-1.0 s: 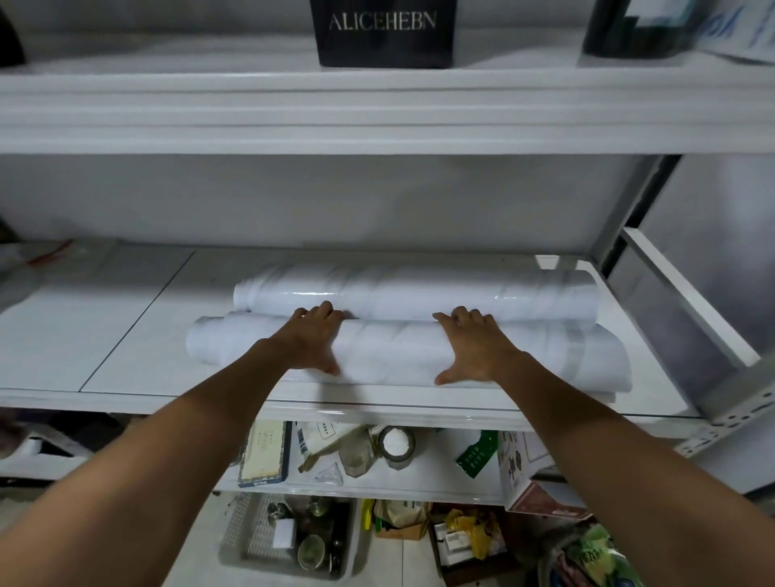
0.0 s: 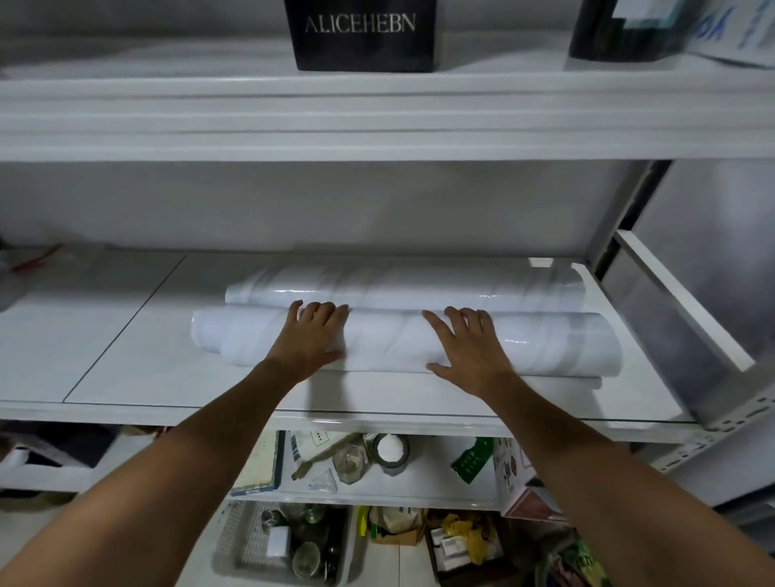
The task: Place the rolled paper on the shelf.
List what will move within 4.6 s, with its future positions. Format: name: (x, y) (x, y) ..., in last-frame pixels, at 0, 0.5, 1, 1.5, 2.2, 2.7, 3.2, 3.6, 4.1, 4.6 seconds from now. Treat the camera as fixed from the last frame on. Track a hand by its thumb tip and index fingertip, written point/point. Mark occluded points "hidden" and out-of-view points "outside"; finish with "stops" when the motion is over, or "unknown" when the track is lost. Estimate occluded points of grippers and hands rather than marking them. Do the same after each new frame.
right hand: (432, 368)/(436, 315) (424, 381)/(436, 318) (425, 375)/(433, 319) (428, 377)/(433, 324) (424, 378)/(430, 326) (425, 366)/(432, 318) (419, 350)/(428, 306) (418, 362)/(429, 313) stops

